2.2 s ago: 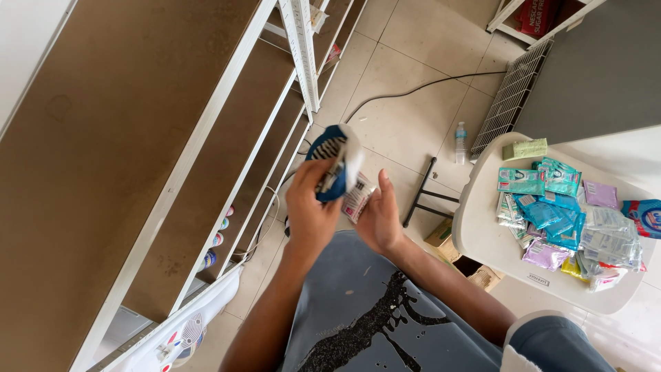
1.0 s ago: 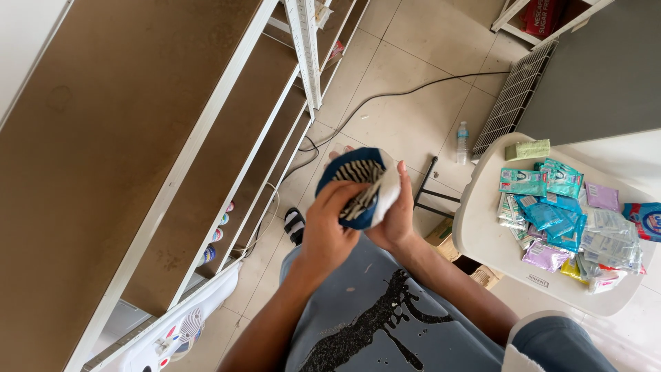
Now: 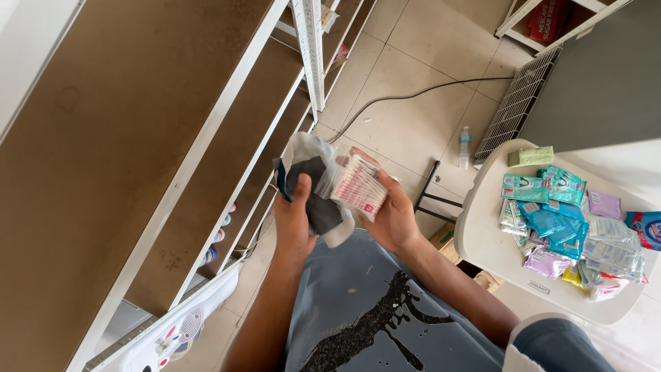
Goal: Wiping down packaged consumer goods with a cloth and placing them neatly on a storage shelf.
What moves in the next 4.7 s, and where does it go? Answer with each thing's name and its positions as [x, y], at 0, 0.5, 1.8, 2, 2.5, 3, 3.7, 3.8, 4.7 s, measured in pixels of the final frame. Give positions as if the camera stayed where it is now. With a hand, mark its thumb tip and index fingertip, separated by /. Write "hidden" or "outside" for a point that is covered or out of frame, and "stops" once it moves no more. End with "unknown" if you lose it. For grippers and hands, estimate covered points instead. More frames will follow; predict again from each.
blue, white and zebra-striped cloth: [312, 188] [307, 192] [352, 186] [323, 166] [347, 183] [314, 169] [330, 176] [326, 167] [333, 174]
cotton swab pack with pink label: [358, 187] [348, 191] [355, 197] [356, 198] [356, 201] [357, 204] [361, 204] [353, 207] [365, 203]
left hand: [305, 178]/[305, 162] [312, 181]/[306, 163] [360, 211]/[352, 190] [335, 186]/[324, 168] [357, 204]/[349, 186] [321, 181]/[307, 161] [329, 201]/[323, 175] [334, 192]/[324, 167] [333, 201]/[330, 176]
right hand: [381, 172]/[353, 151] [354, 209]/[346, 181] [361, 207]/[358, 198] [351, 201]/[347, 184] [357, 205]/[352, 195] [357, 208]/[355, 192] [370, 208]/[345, 178] [362, 209]/[338, 182] [375, 202]/[349, 170]

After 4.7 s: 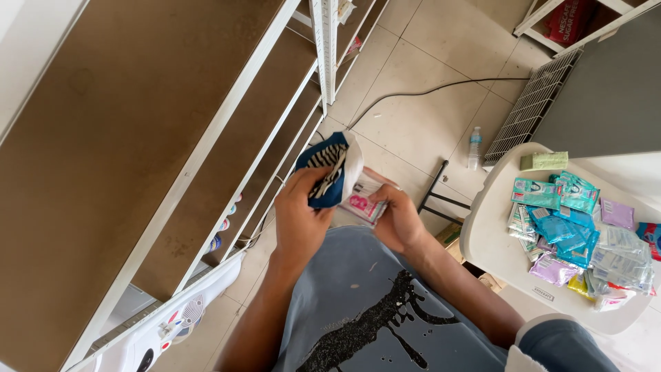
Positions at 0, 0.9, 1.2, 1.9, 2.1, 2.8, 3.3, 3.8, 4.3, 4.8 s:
blue, white and zebra-striped cloth: [332, 169] [331, 169] [333, 169] [353, 179] [336, 164] [366, 187] [306, 183] [298, 190] [309, 182] [316, 161]
cotton swab pack with pink label: [366, 197] [360, 198] [358, 200] [361, 198] [361, 197] [363, 194] [364, 191] [336, 190] [354, 184] [351, 189]
left hand: [332, 196]/[328, 171] [337, 187]/[328, 168] [342, 189]/[331, 170] [365, 206]/[355, 182] [345, 189]/[333, 166] [373, 214]/[368, 190] [300, 171]/[302, 164] [300, 176]/[301, 166] [321, 193]/[304, 175] [327, 179]/[316, 162]
right hand: [375, 197]/[349, 165] [386, 171]/[343, 168] [395, 168]/[341, 165] [400, 162]/[347, 162] [398, 163]/[341, 161] [396, 168]/[340, 158] [379, 174]/[351, 152] [344, 235]/[343, 182] [359, 200]/[350, 172] [354, 200]/[347, 177]

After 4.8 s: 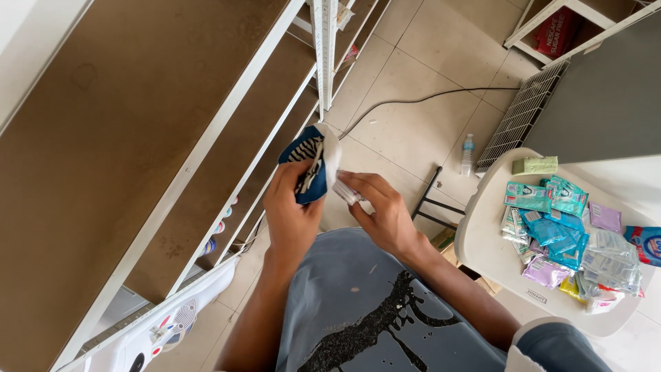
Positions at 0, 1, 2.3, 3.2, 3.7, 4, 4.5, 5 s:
blue, white and zebra-striped cloth: [313, 163] [295, 163] [337, 182] [347, 182] [326, 174] [344, 188] [320, 179] [320, 180]
cotton swab pack with pink label: [348, 191] [344, 194] hidden [368, 206] [358, 203] [353, 203] [345, 203] [348, 207]
left hand: [324, 182]/[313, 165] [300, 178]/[285, 157] [349, 204]/[338, 185] [351, 205]/[341, 184] [334, 192]/[322, 174] [354, 213]/[344, 194] [329, 197]/[315, 179] [332, 202]/[318, 183]
right hand: [351, 202]/[344, 180] [352, 205]/[340, 182] [352, 209]/[351, 195] [359, 207]/[356, 197] [354, 208]/[349, 187] [357, 213]/[352, 202] [351, 196]/[337, 195] [368, 190]/[338, 188]

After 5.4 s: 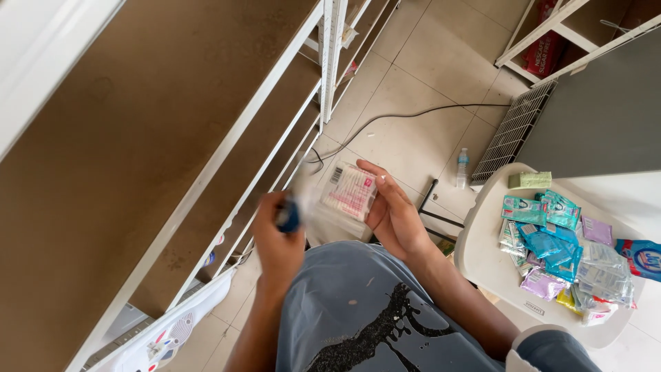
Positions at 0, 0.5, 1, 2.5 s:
blue, white and zebra-striped cloth: [292, 215] [297, 232] [310, 211] [312, 224]
cotton swab pack with pink label: [349, 191] [329, 202] [344, 216] [229, 26]
left hand: [305, 219]/[292, 197] [299, 205]/[300, 197] [324, 217]/[321, 195] [316, 214]/[315, 204]
right hand: [384, 175]/[358, 163] [338, 245]/[333, 208] [359, 214]/[353, 208] [244, 57]/[229, 9]

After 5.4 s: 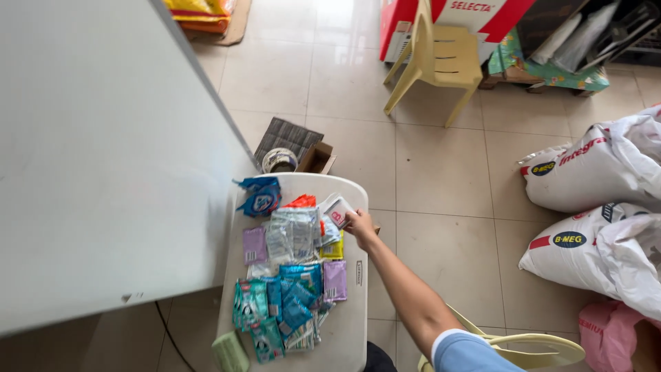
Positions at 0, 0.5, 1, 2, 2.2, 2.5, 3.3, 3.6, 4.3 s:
cotton swab pack with pink label: [337, 212] [270, 299] outside outside outside outside outside outside outside
right hand: [345, 214]/[346, 215] [280, 303]/[258, 280] outside outside outside outside outside outside outside

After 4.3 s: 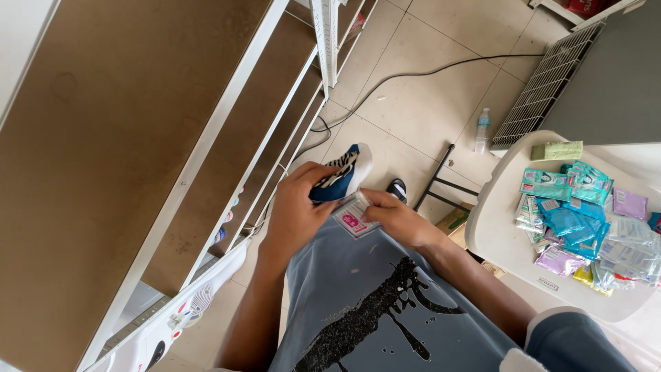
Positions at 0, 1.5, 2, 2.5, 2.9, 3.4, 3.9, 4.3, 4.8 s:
blue, white and zebra-striped cloth: [343, 175] [337, 164] [338, 185] [312, 180] [347, 171] [337, 165] [340, 169] stops
cotton swab pack with pink label: [356, 216] [359, 222] [365, 226] [365, 197] [367, 207] [360, 200] [362, 203] stops
left hand: [340, 199]/[340, 169] [336, 183]/[334, 157] [346, 199]/[338, 174] [323, 179]/[307, 164] [351, 194]/[340, 169] [349, 191]/[336, 166] [350, 191]/[336, 169] [354, 192]/[339, 171] [354, 196]/[341, 172]
right hand: [365, 216]/[350, 206] [372, 221]/[347, 204] [368, 216]/[355, 200] [376, 199]/[358, 173] [371, 194]/[350, 174] [384, 177]/[348, 175] [395, 172]/[345, 176] stops

